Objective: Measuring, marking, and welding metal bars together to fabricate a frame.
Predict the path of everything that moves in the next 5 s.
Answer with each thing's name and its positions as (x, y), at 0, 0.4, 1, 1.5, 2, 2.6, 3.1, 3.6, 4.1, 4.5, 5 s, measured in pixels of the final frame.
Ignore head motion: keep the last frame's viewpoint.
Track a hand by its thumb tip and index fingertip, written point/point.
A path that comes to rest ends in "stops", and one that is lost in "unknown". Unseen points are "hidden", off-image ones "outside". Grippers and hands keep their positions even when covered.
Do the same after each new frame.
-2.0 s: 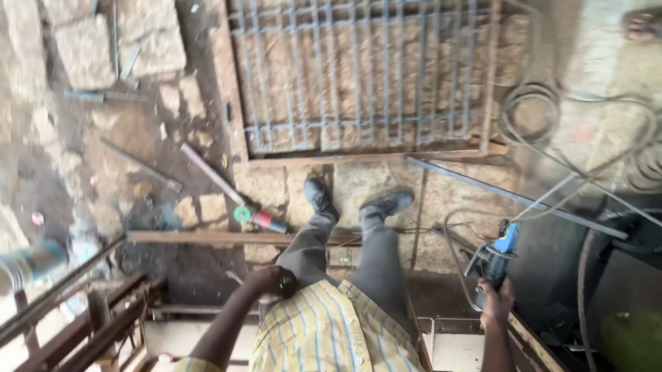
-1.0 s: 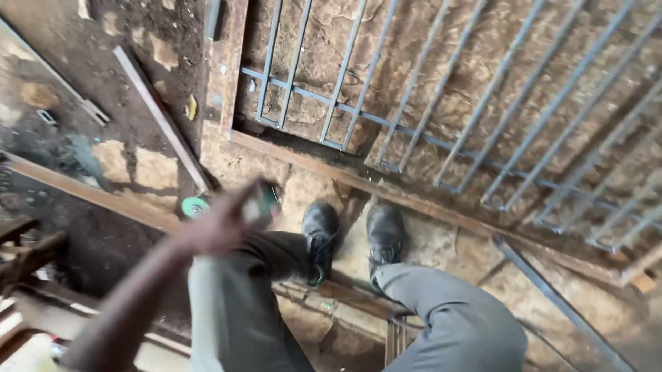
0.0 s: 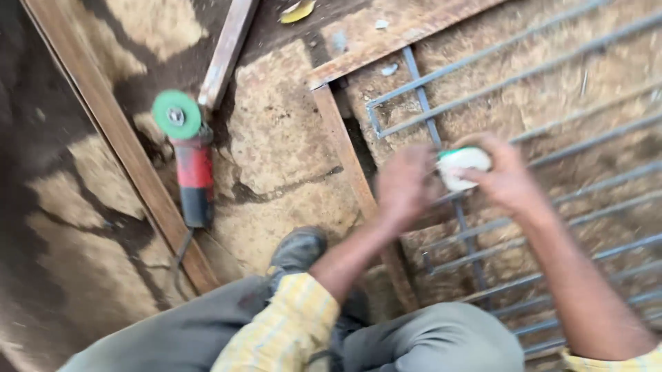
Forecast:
green and white tape measure: (462, 168) (472, 89) (435, 86) (503, 123) (472, 181) (529, 246) (567, 333) (548, 310) (539, 305) (539, 302) (542, 300)
left hand: (430, 174)/(432, 144) (389, 147)/(346, 102) (391, 140)/(364, 88) (358, 119)/(341, 73) (342, 85)/(347, 70) (457, 140)/(431, 132) outside (480, 274)/(475, 262) (466, 265)/(461, 254) (493, 250)/(479, 260) (496, 245)/(477, 261)
right hand: (455, 169)/(455, 145) (471, 91)/(455, 94) (442, 104)/(418, 90) (503, 126)/(486, 125) (469, 188)/(454, 177) (513, 247)/(547, 215) (525, 329)/(528, 302) (537, 313)/(537, 293) (526, 312)/(529, 289) (531, 309)/(533, 287) (536, 309)/(537, 286)

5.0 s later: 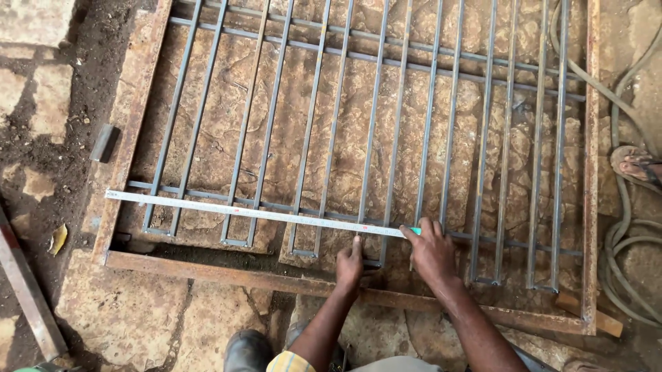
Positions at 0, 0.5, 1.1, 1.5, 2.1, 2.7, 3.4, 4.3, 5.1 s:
green and white tape measure: (417, 232) (415, 240) (421, 246) (421, 243) (421, 243) (421, 246) (371, 243) (322, 251) (304, 256)
left hand: (357, 237)/(366, 257) (358, 244)/(358, 252) (355, 261)/(350, 266) (357, 272)/(352, 270) (355, 270)/(351, 266) (357, 273)/(355, 269) (366, 213)/(366, 221) (353, 255)/(334, 242) (326, 258)/(313, 239)
right hand: (422, 241)/(404, 229) (421, 251)/(402, 237) (424, 257)/(405, 244) (426, 257)/(407, 245) (424, 257)/(406, 245) (427, 258)/(408, 246) (363, 240)/(375, 222) (477, 284)/(469, 281) (402, 291)/(405, 283)

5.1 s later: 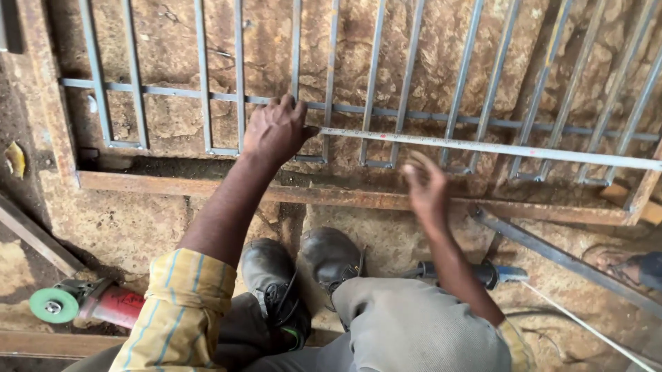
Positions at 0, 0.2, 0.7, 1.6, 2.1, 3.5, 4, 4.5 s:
green and white tape measure: (293, 129) (292, 132) (294, 134) (399, 83) (361, 98) (427, 249) stops
blue and black welding electrode holder: (478, 273) (478, 273) (478, 273) (478, 273) (478, 273) (445, 308) (492, 357) outside
narrow steel bar loop: (389, 83) (388, 86) (435, 63) stops
left hand: (316, 134)/(299, 110) (315, 136)/(297, 109) (324, 141)/(297, 120) (362, 137)/(361, 142) (318, 217)/(313, 219) (269, 147)/(267, 154) (372, 238)/(363, 224) (373, 205)/(366, 182)
right hand: (409, 165)/(413, 155) (390, 167)/(394, 156) (420, 174)/(417, 166) (404, 88)/(379, 91) (377, 117)/(353, 118) (424, 295)/(434, 300) (467, 340)/(454, 337) outside

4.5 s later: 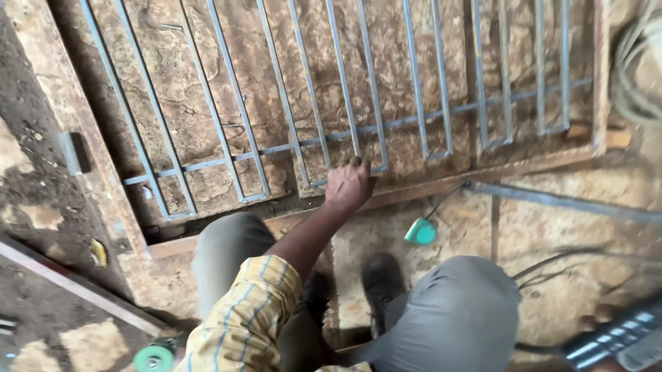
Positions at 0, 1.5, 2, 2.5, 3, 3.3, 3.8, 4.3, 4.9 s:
blue and black welding electrode holder: (623, 333) (592, 185) (597, 195) (604, 186) (606, 179) (608, 174) (620, 141) (653, 142) (599, 236)
left hand: (377, 181)/(366, 166) (385, 180)/(381, 132) (375, 162)/(367, 141) (384, 170)/(379, 142) (378, 161)/(384, 126) (375, 164)/(377, 127) (372, 158)/(375, 126) (379, 168)/(378, 126) (396, 168)/(382, 129)
right hand: outside/(660, 304) (515, 251)/(533, 213) (531, 239)/(528, 213) (520, 235)/(513, 206) (529, 229)/(519, 203) (544, 216)/(533, 195) (569, 172)/(558, 156) (608, 174)/(575, 168) (573, 241)/(576, 236)

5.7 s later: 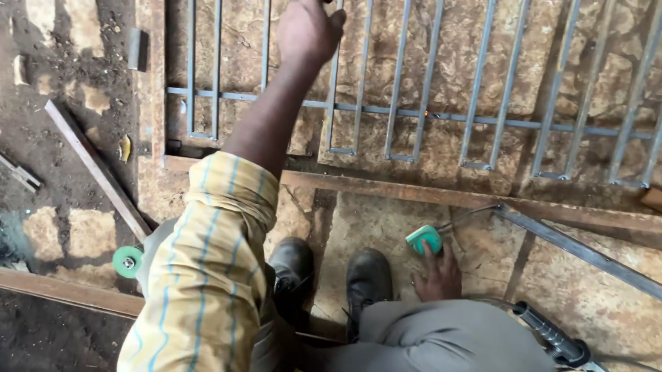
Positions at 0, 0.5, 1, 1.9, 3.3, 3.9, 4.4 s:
green and white tape measure: (424, 241) (420, 218) (424, 210) (443, 188) (488, 128) (487, 128) (509, 87)
narrow steel bar loop: (349, 76) outside outside (335, 14) (329, 66) stops
narrow steel bar loop: (275, 41) (275, 41) (275, 41) (275, 41) (270, 57) (269, 61) (287, 77)
left hand: (342, 15)/outside (330, 81)/(325, 79) (329, 83)/(329, 91) (329, 80)/(328, 75) (332, 86)/(331, 83) (333, 86)/(332, 82) (299, 43)/(294, 46)
right hand: (413, 274)/(421, 242) (412, 230)/(422, 205) (419, 221)/(427, 196) (456, 184)/(463, 173) (503, 147)/(480, 128) (502, 147)/(478, 130) (504, 103)/(495, 93)

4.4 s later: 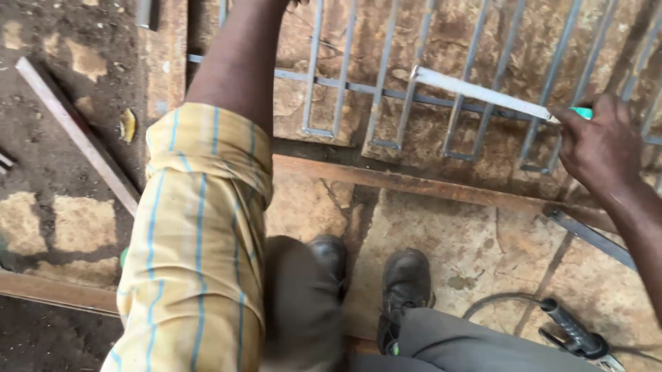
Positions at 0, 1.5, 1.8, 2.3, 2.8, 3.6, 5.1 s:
green and white tape measure: (583, 115) (528, 108) (522, 112) (513, 108) (513, 106) (519, 108) (433, 84)
narrow steel bar loop: (331, 67) outside (339, 0) (346, 20) (346, 28) (352, 33) (362, 25)
narrow steel bar loop: outside outside outside outside outside outside (115, 11)
left hand: (330, 16)/(320, 17) (351, 116)/(302, 78) (357, 125)/(306, 90) (359, 123)/(313, 94) (361, 120)/(314, 91) (368, 124)/(321, 95) (292, 104)/(242, 89)
right hand: (562, 126)/(553, 113) (529, 122)/(508, 103) (526, 128)/(502, 106) (518, 120)/(494, 106) (522, 115)/(495, 103) (520, 118)/(497, 105) (435, 95)/(419, 84)

